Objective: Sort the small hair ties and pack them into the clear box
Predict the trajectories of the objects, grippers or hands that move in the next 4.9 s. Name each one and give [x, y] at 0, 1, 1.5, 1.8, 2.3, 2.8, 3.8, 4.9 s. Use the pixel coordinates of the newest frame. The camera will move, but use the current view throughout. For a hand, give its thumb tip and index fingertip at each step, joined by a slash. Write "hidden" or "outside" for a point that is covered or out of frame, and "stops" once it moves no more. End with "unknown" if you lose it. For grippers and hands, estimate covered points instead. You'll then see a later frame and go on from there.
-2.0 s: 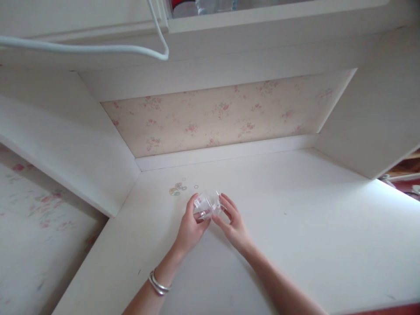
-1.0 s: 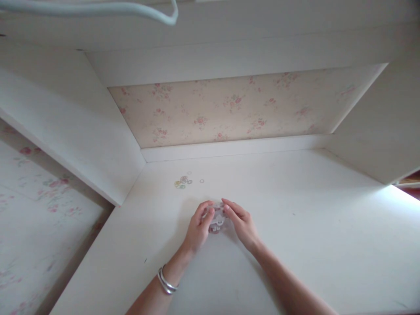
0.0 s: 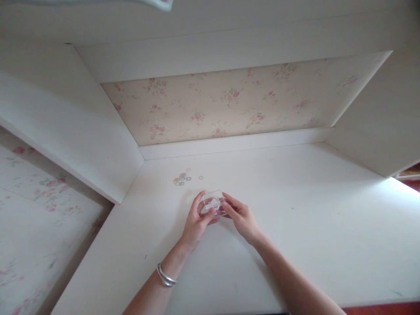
clear plastic box: [212, 206] [266, 184] [289, 175] stops
left hand: [215, 207]/[205, 191] [222, 213]/[223, 208] [220, 210]/[223, 209] [213, 205]/[220, 214] [211, 203]/[218, 217] [213, 205]/[218, 218] stops

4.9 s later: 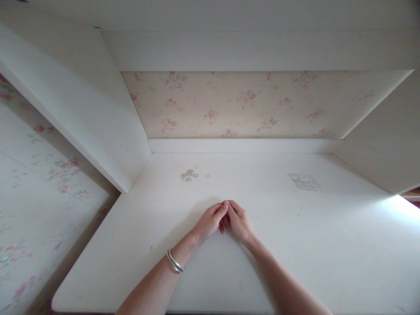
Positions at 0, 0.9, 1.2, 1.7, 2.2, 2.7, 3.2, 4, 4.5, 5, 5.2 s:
bunch of small colorful hair ties: [189, 176] [189, 176] [189, 176] [189, 176] [189, 176] [189, 176] [189, 176] [189, 176] [207, 182] [228, 189] [226, 188]
left hand: [228, 204]/[230, 216] [225, 203]/[228, 216] [225, 204]/[229, 216] [225, 203]/[230, 214] [226, 203]/[229, 215] [226, 203]/[230, 215] [226, 204]/[229, 215] [208, 185]/[206, 180] [209, 174]/[200, 167] [225, 180]/[227, 176] [223, 186]/[225, 177]
right hand: [226, 203]/[221, 210] [226, 203]/[221, 209] [225, 203]/[220, 208] [225, 203]/[219, 208] [225, 204]/[218, 206] [225, 204]/[218, 207] [225, 204]/[218, 208] [231, 201]/[225, 200] [230, 200]/[223, 202] stops

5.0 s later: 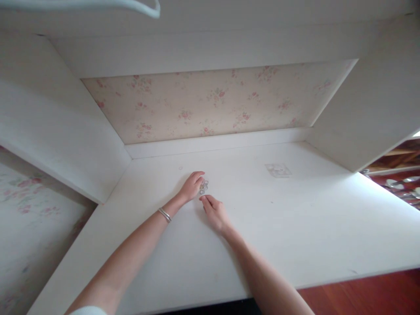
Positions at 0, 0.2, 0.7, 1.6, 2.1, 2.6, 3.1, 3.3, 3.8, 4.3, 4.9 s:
bunch of small colorful hair ties: [204, 186] [201, 186] [208, 187] [206, 189] [206, 189] [206, 189] [207, 188] [208, 188] [200, 189] [197, 192] [201, 191]
left hand: [201, 178]/[205, 174] [200, 184]/[203, 175] [208, 189]/[211, 185] [198, 179]/[203, 178] [185, 173]/[187, 171] [186, 171]/[189, 167] [202, 182]/[208, 181] [206, 190]/[210, 184] [200, 191]/[203, 190] [193, 187]/[197, 186] [195, 200]/[200, 200]
right hand: [204, 198]/[199, 201] [203, 198]/[199, 203] [203, 198]/[200, 205] [201, 200]/[198, 207] [201, 201]/[198, 207] [201, 201]/[198, 207] [200, 201]/[197, 207] [205, 198]/[201, 202] [204, 193]/[204, 185] [214, 187]/[211, 189] [214, 202]/[212, 196]

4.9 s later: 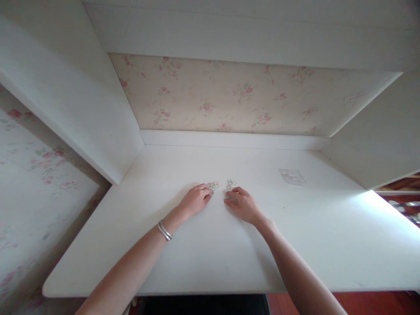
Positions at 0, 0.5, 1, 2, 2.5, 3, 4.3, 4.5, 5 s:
bunch of small colorful hair ties: [221, 186] [214, 187] [208, 182] [213, 187] [226, 182] [223, 184] [226, 184] stops
left hand: [211, 195]/[215, 195] [202, 195]/[207, 191] [210, 204]/[213, 197] [207, 204]/[211, 199] [217, 192]/[221, 191] [210, 187]/[214, 183] [215, 187]/[218, 183] [218, 187]/[221, 183] [212, 184]/[216, 184]
right hand: [228, 199]/[226, 193] [226, 184]/[223, 185] [211, 188]/[207, 185] [222, 187]/[218, 185] [231, 197]/[226, 194] [233, 197]/[226, 191] stops

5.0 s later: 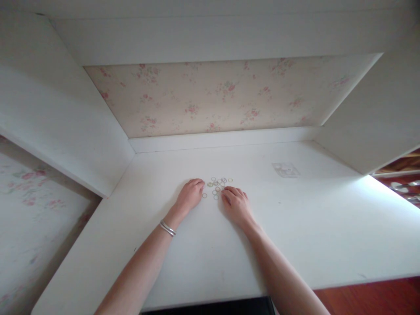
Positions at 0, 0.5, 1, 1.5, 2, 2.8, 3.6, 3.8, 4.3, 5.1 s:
left hand: [203, 187]/[208, 186] [202, 186]/[204, 189] [202, 187]/[203, 185] [204, 186]/[205, 187] [209, 202]/[213, 203] [215, 187]/[216, 189] [206, 191]/[211, 190] [203, 193]/[212, 192] [200, 196]/[207, 193] [194, 199]/[200, 193]

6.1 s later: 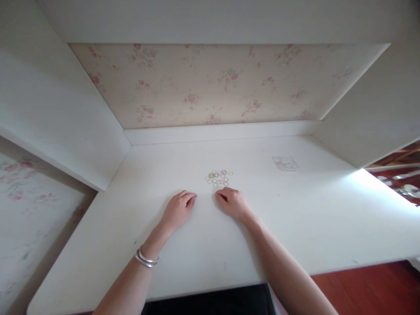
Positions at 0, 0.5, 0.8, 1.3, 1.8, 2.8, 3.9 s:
left hand: [194, 199]/[198, 198] [195, 200]/[198, 198] [194, 200]/[198, 198] [195, 200]/[198, 198] [194, 200]/[198, 198] [196, 196]/[199, 195] [212, 187]/[213, 188]
right hand: [220, 196]/[216, 199] [220, 195]/[215, 197] [228, 192]/[226, 199] [220, 192]/[216, 190] [217, 193]/[214, 195] [233, 187]/[226, 181] [233, 184]/[230, 186]

